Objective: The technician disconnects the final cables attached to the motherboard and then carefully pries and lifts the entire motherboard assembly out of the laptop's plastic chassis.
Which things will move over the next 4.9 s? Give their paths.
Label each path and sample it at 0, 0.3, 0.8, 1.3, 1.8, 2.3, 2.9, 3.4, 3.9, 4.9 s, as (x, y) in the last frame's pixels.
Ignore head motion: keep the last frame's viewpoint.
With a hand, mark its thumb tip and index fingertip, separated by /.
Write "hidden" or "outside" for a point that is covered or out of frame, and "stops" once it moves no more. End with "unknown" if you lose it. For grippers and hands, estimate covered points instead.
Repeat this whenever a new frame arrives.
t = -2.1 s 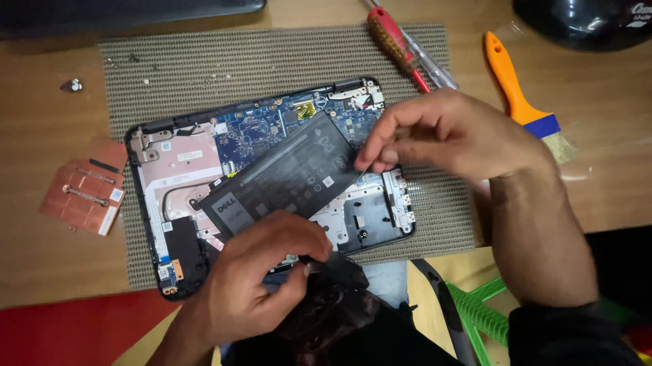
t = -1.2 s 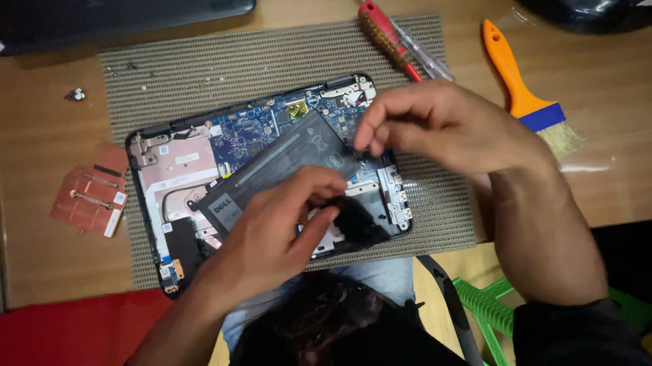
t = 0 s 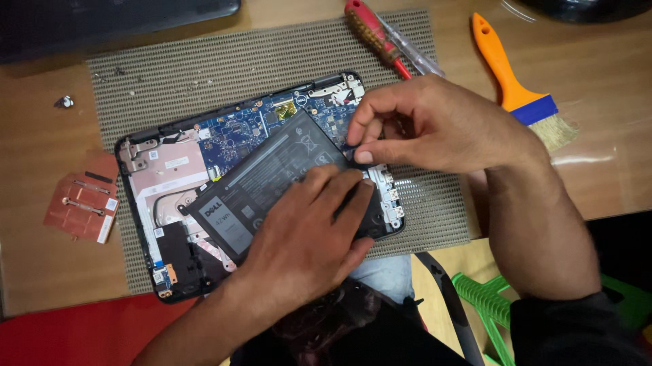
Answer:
black speaker module: (374, 213) (373, 214) (373, 212) (372, 210) (364, 208) (361, 207) (361, 208) (361, 206) (363, 209) (362, 214)
left hand: (369, 249)/(368, 190) (371, 247)/(363, 189) (369, 244)/(363, 192) (371, 242)/(363, 205) (368, 243)/(358, 217) (367, 241)/(350, 223) (365, 239)/(354, 227) (369, 242)/(361, 228) (367, 244)/(354, 231) (364, 246)/(349, 229)
right hand: (359, 167)/(350, 157) (356, 170)/(349, 156) (356, 167)/(347, 154) (357, 171)/(348, 160) (370, 181)/(368, 179) (364, 199)/(366, 188) (366, 202)/(369, 188) (380, 215)/(368, 185) (373, 199)/(370, 189) (368, 204)/(377, 196)

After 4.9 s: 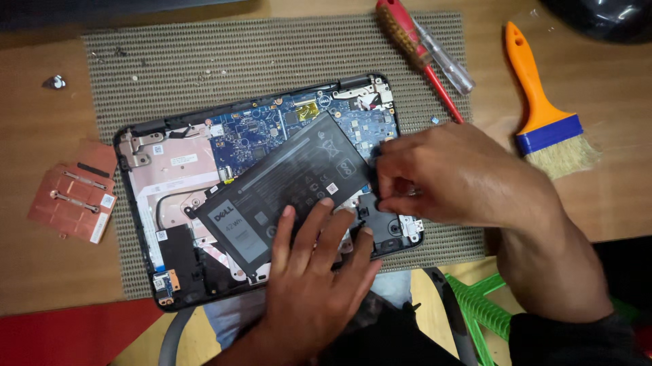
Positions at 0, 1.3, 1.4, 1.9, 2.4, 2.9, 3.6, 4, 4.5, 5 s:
small silver metal bracket: hidden (353, 195) (352, 195) (351, 205) (354, 223) (358, 232) (353, 217) (354, 207) (384, 160) hidden
left hand: (383, 260)/(369, 243) (363, 212)/(342, 171) (363, 214)/(337, 176) (348, 229)/(343, 207) (347, 257)/(356, 255) (354, 266)/(370, 264) (369, 262)/(377, 261) (369, 288)/(378, 278) (314, 240)/(277, 160) (299, 247)/(270, 158)
right hand: (385, 215)/(397, 207) (351, 190)/(323, 118) (354, 182)/(320, 125) (354, 191)/(337, 181) (356, 214)/(350, 210) (352, 205)/(346, 199) (355, 216)/(348, 210) (355, 231)/(339, 215) (383, 135)/(365, 117) (377, 125)/(367, 121)

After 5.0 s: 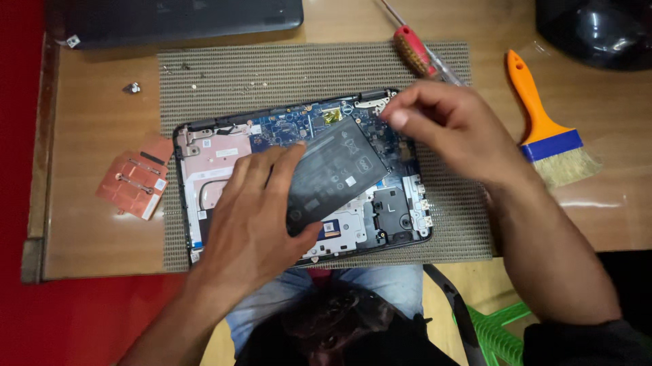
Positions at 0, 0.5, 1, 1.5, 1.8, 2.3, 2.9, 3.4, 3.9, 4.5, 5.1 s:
black Dell laptop battery: (314, 183) (305, 198) (300, 210) (298, 216) (297, 215) (299, 216) (297, 215) (300, 217) stops
left hand: (320, 231)/(302, 150) (307, 247)/(303, 164) (295, 259)/(299, 176) (292, 258)/(296, 186) (295, 256)/(269, 215) (276, 262)/(250, 234) (265, 263)/(249, 230) (249, 258)/(246, 234) (199, 250)/(212, 234) (237, 266)/(181, 224) (238, 287)/(198, 249)
right hand: (393, 123)/(385, 121) (367, 179)/(354, 145) (367, 215)/(346, 161) (363, 226)/(349, 175) (360, 228)/(346, 176) (383, 213)/(372, 157) (373, 241)/(366, 195) (372, 243)/(366, 196) (379, 247)/(373, 203) (377, 247)/(374, 200) (390, 231)/(388, 189)

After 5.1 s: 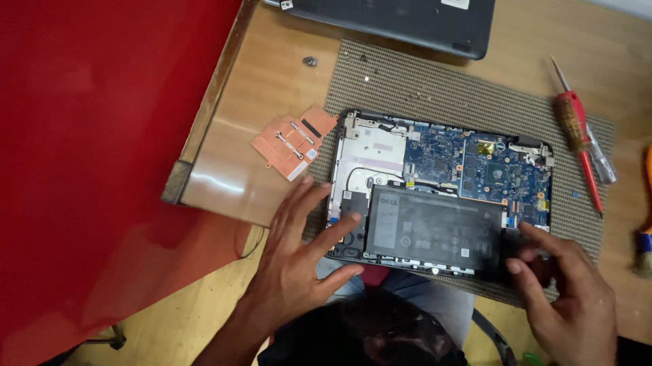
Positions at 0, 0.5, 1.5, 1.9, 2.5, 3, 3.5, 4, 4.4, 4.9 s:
small silver metal bracket: hidden hidden (400, 268) (397, 256) (416, 266) (393, 261) (395, 262) (384, 257) stops
left hand: (364, 271)/(358, 226) (363, 265)/(357, 220) (390, 273)/(388, 267) (371, 250)/(375, 254) (409, 263)/(416, 266) (373, 255)/(381, 256) (333, 235)/(353, 234) (332, 243)/(356, 244) stops
right hand: (515, 269)/(526, 230) (501, 263)/(490, 251) (409, 291)/(421, 259) (425, 268)/(421, 253) (427, 271)/(420, 262) (416, 281)/(406, 266) (423, 277)/(409, 265) (413, 268)/(398, 264) stops

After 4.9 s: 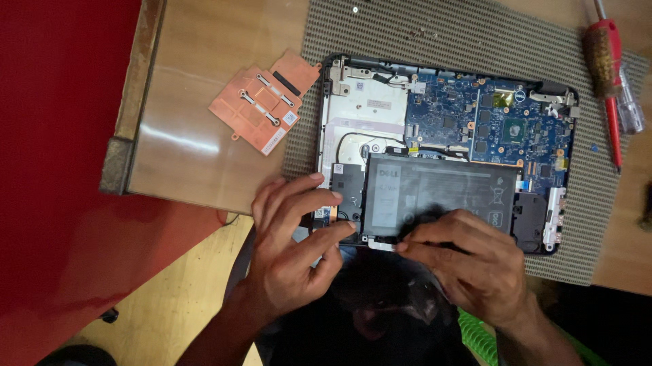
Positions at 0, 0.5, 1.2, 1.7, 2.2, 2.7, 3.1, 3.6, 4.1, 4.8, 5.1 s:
small silver metal bracket: (381, 245) (380, 242) (390, 241) (391, 242) (388, 243) (384, 244) (386, 246) (450, 237) (433, 238) (401, 241) (391, 239)
left hand: (326, 235)/(353, 236) (347, 258)/(368, 248) (361, 253)/(374, 249) (370, 247)/(376, 246) (367, 257)/(372, 257) (362, 249)/(372, 252) (360, 247)/(378, 246) (432, 248)/(436, 255) (420, 241)/(414, 244) (396, 239)/(400, 222) (398, 230)/(400, 211)
right hand: (419, 261)/(400, 254) (414, 269)/(399, 247) (462, 244)/(453, 228) (415, 264)/(413, 247) (425, 272)/(407, 249) (402, 263)/(401, 246) (398, 260)/(404, 249) (419, 258)/(437, 241) (445, 241)/(434, 227) (420, 254)/(414, 242) (406, 255)/(408, 244)

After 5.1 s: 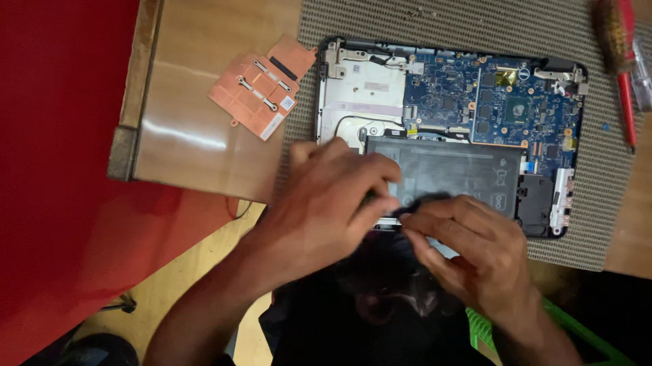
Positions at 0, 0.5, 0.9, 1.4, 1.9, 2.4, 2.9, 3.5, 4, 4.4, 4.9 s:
small silver metal bracket: (388, 221) (375, 221) (374, 221) (375, 222) (392, 222) (375, 221) (374, 221) (374, 222) (375, 223) (378, 222) (405, 226)
left hand: (395, 212)/(397, 192) (335, 211)/(354, 206) (353, 232)/(348, 214) (353, 230)/(339, 225) (359, 227)/(363, 212) (356, 228)/(360, 213) (352, 223)/(358, 226) (353, 231)/(358, 231) (362, 230)/(360, 231) (362, 228)/(360, 232) (381, 236)/(380, 222)
right hand: (405, 237)/(406, 225) (399, 244)/(394, 232) (400, 245)/(393, 230) (396, 243)/(393, 232) (413, 243)/(411, 236) (396, 243)/(395, 233) (396, 242)/(394, 231) (399, 245)/(394, 233) (396, 245)/(397, 233) (401, 248)/(397, 230) (423, 251)/(430, 232)

